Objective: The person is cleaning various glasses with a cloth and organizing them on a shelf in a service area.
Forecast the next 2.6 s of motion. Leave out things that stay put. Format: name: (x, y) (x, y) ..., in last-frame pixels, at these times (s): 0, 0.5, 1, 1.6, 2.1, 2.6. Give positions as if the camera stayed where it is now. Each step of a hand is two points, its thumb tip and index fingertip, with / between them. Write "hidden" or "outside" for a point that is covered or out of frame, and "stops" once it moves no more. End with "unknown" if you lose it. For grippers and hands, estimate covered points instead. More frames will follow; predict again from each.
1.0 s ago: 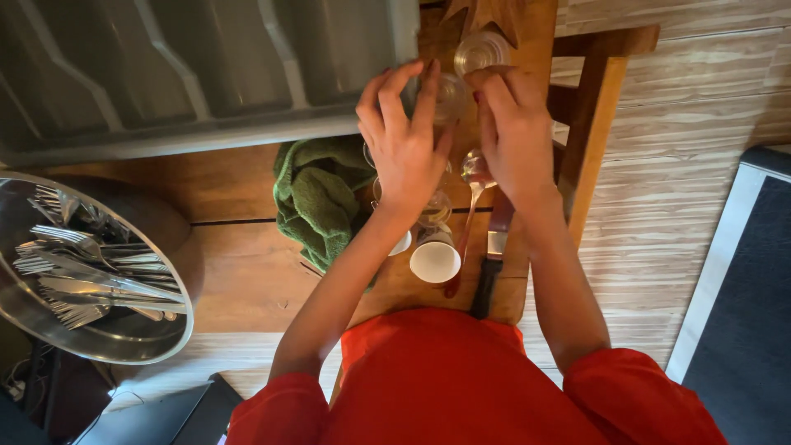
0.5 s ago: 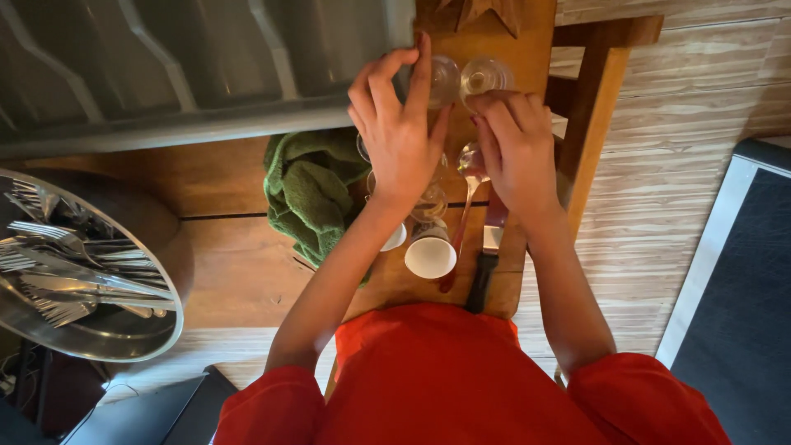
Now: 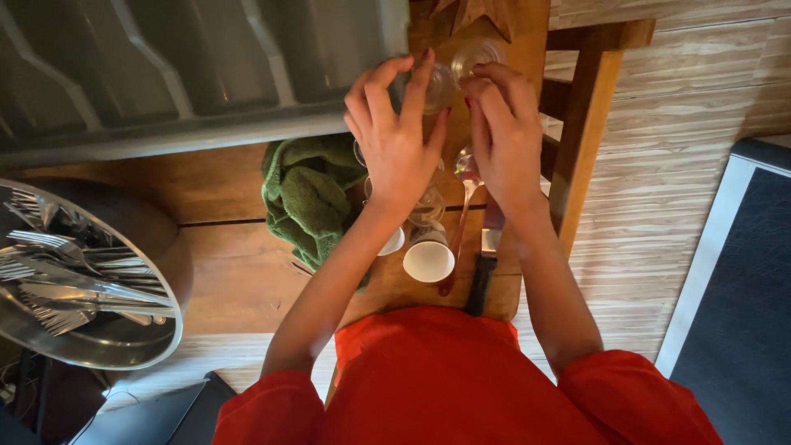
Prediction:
left hand: (441, 114)/(428, 57) (442, 117)/(437, 71) (491, 100)/(496, 50) (497, 52)/(498, 35) (494, 54)/(491, 27) (494, 41)/outside
right hand: (475, 102)/(468, 85) (478, 114)/(482, 72) (538, 82)/(546, 34) (536, 34)/(497, 21) (528, 27)/(499, 24) (520, 2)/outside

